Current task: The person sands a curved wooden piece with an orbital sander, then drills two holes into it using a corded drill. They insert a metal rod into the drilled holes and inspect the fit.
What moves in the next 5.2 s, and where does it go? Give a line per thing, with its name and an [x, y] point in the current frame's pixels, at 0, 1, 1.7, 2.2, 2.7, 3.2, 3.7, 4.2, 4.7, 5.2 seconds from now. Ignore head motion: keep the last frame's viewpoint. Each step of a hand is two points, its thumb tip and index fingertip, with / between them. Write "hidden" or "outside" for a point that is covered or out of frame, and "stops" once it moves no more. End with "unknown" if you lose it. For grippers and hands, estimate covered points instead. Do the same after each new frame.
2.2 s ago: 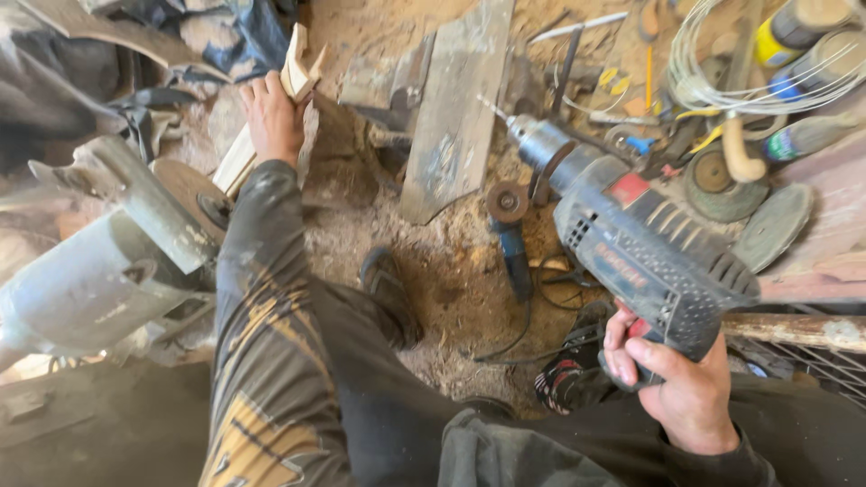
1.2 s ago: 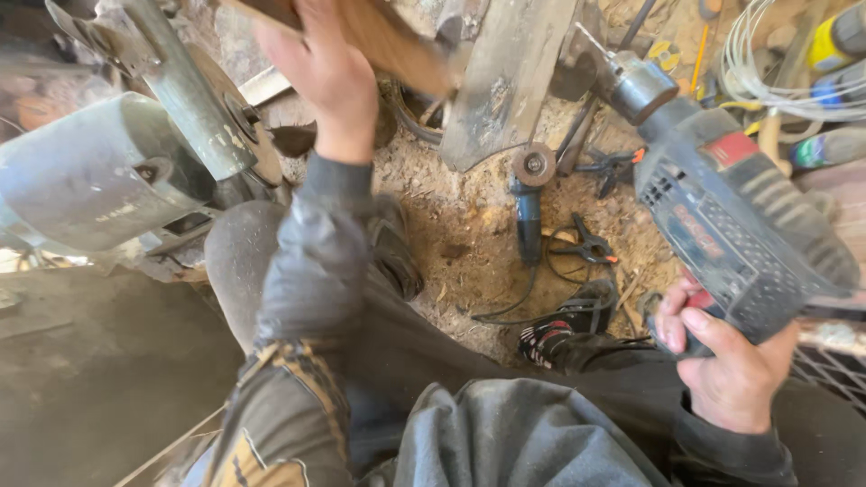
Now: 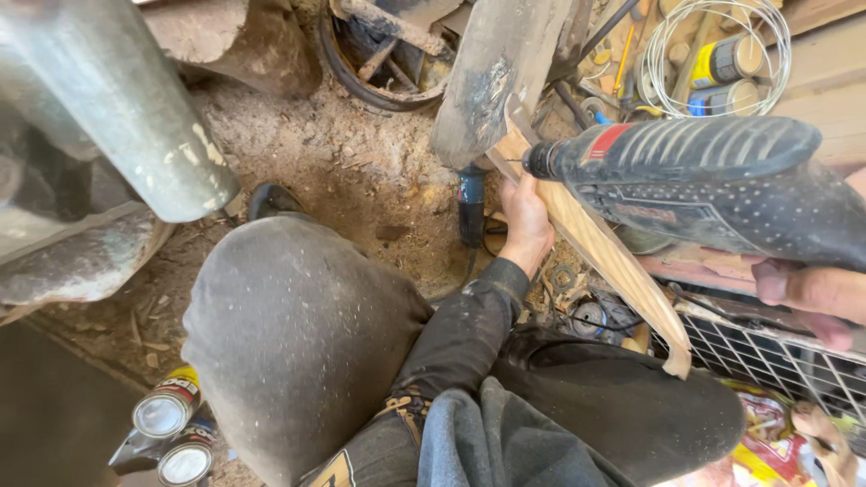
grey corded drill: [697, 183] [694, 208] [677, 201] [671, 204] [673, 202] [669, 198] [665, 200] [653, 169] [634, 117] [633, 119]
curved wooden sheath piece: [590, 241] [574, 243] [572, 245] [574, 246] [573, 246] [574, 245] [574, 244] [577, 241] [571, 244] [570, 243]
left hand: [529, 163]/[536, 154] [525, 170]/[540, 169] [528, 169]/[540, 167] [528, 168]/[543, 174] [527, 166]/[541, 169] [526, 165]/[544, 175] [528, 166]/[542, 169] [521, 161]/[539, 166] [505, 149]/[522, 149] [505, 149]/[522, 151]
right hand: [767, 288]/[761, 258] [753, 310]/[766, 302] [743, 304]/[741, 271] [735, 308]/[733, 273] [735, 303]/[735, 274] [738, 300]/[734, 266] [737, 302]/[737, 274] [722, 258]/[718, 231] [672, 192]/[691, 189] [661, 193]/[682, 192]

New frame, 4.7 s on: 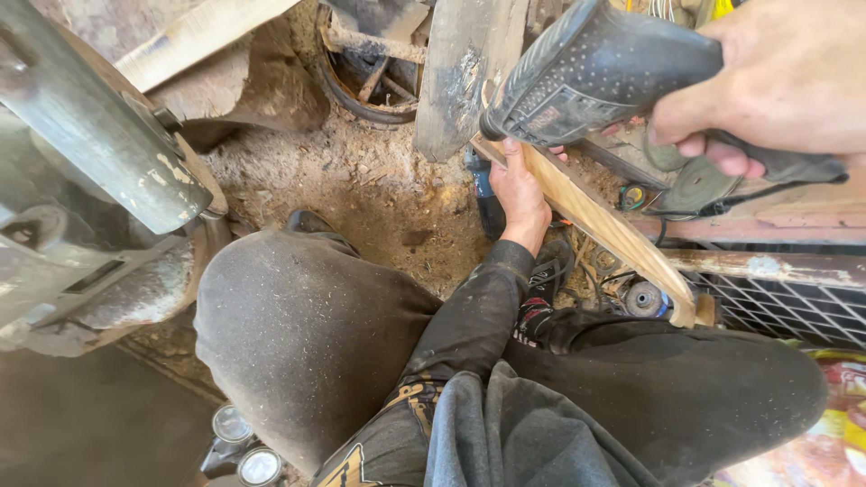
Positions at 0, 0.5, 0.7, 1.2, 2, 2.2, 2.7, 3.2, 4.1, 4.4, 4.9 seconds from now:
grey corded drill: [602, 74] [597, 76] [592, 81] [574, 97] [591, 102] [599, 101] [590, 107] [583, 109] [577, 108] [602, 100] [720, 83]
left hand: [506, 137]/[525, 134] [506, 138]/[526, 136] [507, 139]/[527, 135] [513, 140]/[528, 132] [516, 143]/[529, 136] [513, 144]/[528, 137] [516, 147]/[527, 138] [519, 149]/[527, 140] [515, 144]/[525, 136] [513, 144]/[526, 140] [507, 139]/[539, 146]
right hand: [659, 141]/[680, 134] [642, 144]/[667, 139] [648, 146]/[672, 143] [644, 175]/[667, 174] [648, 171]/[674, 171] [663, 170]/[684, 163] [646, 179]/[677, 173] [642, 176]/[659, 174] [633, 182]/[657, 188] [663, 172]/[678, 172] [791, 177]/[782, 184]

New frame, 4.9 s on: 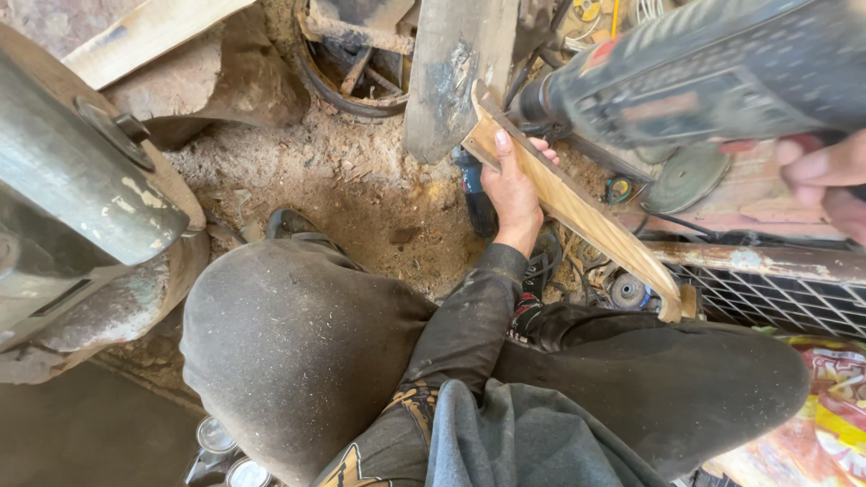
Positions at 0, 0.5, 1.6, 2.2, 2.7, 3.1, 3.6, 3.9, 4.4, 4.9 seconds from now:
grey corded drill: [710, 78] outside outside outside stops
curved wooden sheath piece: [575, 214] [466, 151] [366, 463] [416, 391] outside [221, 41] outside outside outside outside
machete with wooden handle: [693, 13] [693, 13] [693, 13] [693, 13] [693, 13] [693, 13] [697, 1] [703, 65] [823, 16] outside
left hand: [497, 135]/[529, 141] [389, 85]/[430, 83] outside outside/[377, 403] [218, 44]/[273, 4] [200, 47]/outside [131, 25]/outside outside outside [104, 35]/outside
right hand: [777, 173]/[767, 180] [612, 39]/[591, 40] [443, 13]/[410, 39] [569, 69]/[556, 80] [660, 54]/[661, 73] [646, 136]/[659, 133] [635, 103]/[660, 92] [656, 170]/[670, 173] [750, 301]/[708, 274] [511, 233]/[485, 252]

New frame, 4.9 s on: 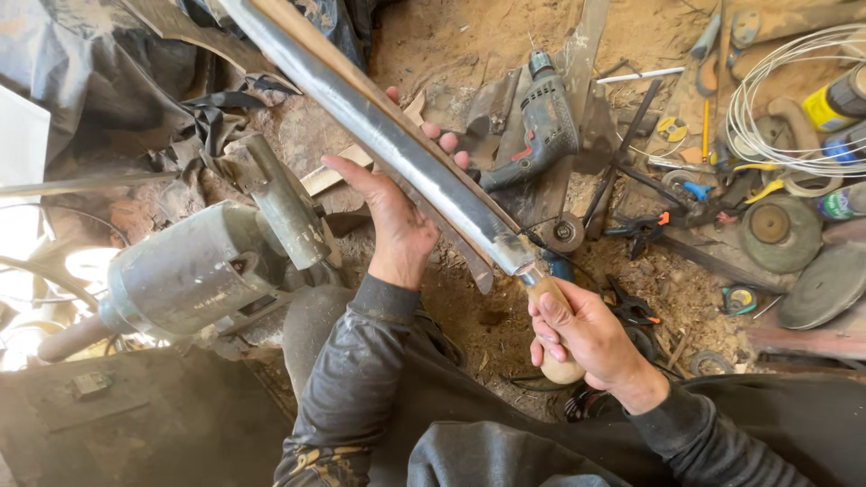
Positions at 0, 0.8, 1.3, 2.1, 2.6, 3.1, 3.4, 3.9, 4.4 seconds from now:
curved wooden sheath piece: [338, 74] [352, 131] [360, 139] [397, 144] [377, 140] [383, 124] [403, 130] [424, 139] [435, 154]
machete with wooden handle: [386, 142] [403, 135] [419, 142] [424, 148] [461, 155] [488, 279] [507, 271] [493, 141] [498, 152]
left hand: [322, 166]/[390, 99] [420, 155]/[431, 122] [404, 157]/[441, 165] [454, 159]/[466, 145] [393, 146]/[415, 130] [372, 157]/[395, 150] [392, 150]/[417, 137] [453, 149]/[475, 137] [465, 147]/[486, 137]
right hand: [549, 296]/[534, 315] [536, 290]/[524, 310] [518, 304]/[510, 310] [548, 294]/[538, 316] [537, 343]/[500, 322] [495, 402]/[482, 361] [512, 388]/[496, 358] [556, 328]/[524, 330] [568, 315]/[532, 326]

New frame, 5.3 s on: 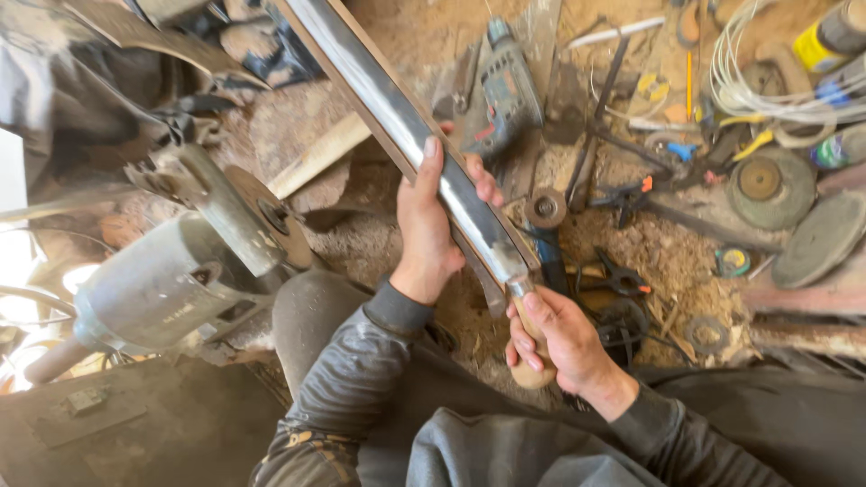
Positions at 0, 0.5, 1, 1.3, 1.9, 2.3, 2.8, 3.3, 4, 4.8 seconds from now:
curved wooden sheath piece: [386, 135] [391, 126] [389, 132] [381, 132] [372, 106] [385, 107] [392, 137] [406, 167] [496, 164] [454, 245]
machete with wooden handle: [419, 146] [427, 138] [425, 138] [422, 140] [416, 142] [726, 82] [728, 89] [714, 96] [696, 96] [696, 96]
left hand: [429, 142]/[450, 126] [386, 152]/[467, 127] [442, 149]/[468, 139] [433, 143]/[461, 136] [379, 148]/[447, 140] [413, 148]/[435, 146] [380, 147]/[426, 148] [396, 157]/[436, 161] [503, 205]/[511, 182] [444, 181]/[461, 179]
right hand: [536, 296]/[512, 315] [537, 291]/[518, 311] [540, 287]/[521, 309] [540, 289]/[521, 311] [537, 291]/[523, 313] [689, 188]/[690, 193] [712, 164]/[704, 164] [696, 187]/[708, 191] [511, 256]/[520, 204] [527, 170]/[543, 171]

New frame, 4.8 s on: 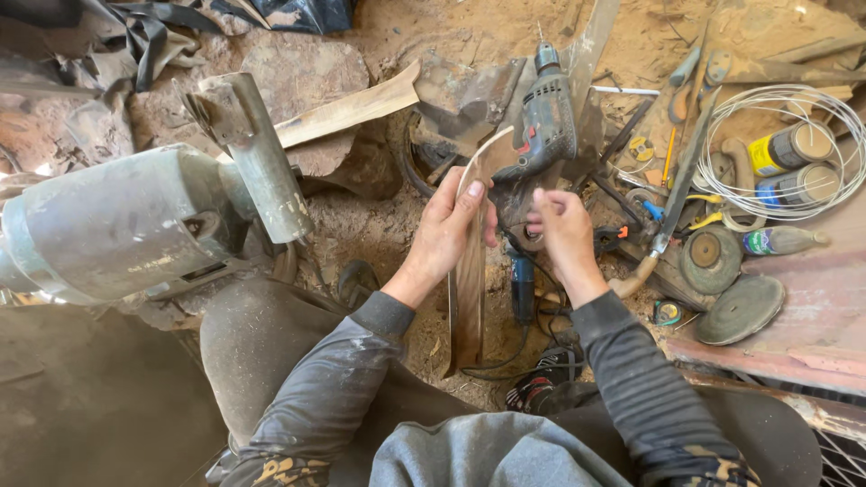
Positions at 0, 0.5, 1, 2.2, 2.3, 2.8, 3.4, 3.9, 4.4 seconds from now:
grey corded drill: [545, 122] [583, 113] [814, 139] [657, 232] [654, 228] [631, 222] [626, 226] [607, 222] [591, 225]
curved wooden sheath piece: [468, 250] [456, 266] [539, 259] [607, 324] stops
left hand: [477, 183]/[490, 186] [460, 199]/[471, 209] [482, 192]/[507, 196] [531, 265]/[553, 268] stops
right hand: [537, 192]/[544, 196] [593, 123]/[576, 130] [789, 277]/[789, 270] [739, 311]/[734, 293] [732, 304]/[728, 285] [705, 296]/[697, 258] [704, 299]/[689, 262] [682, 289]/[670, 263] [668, 290]/[658, 254]

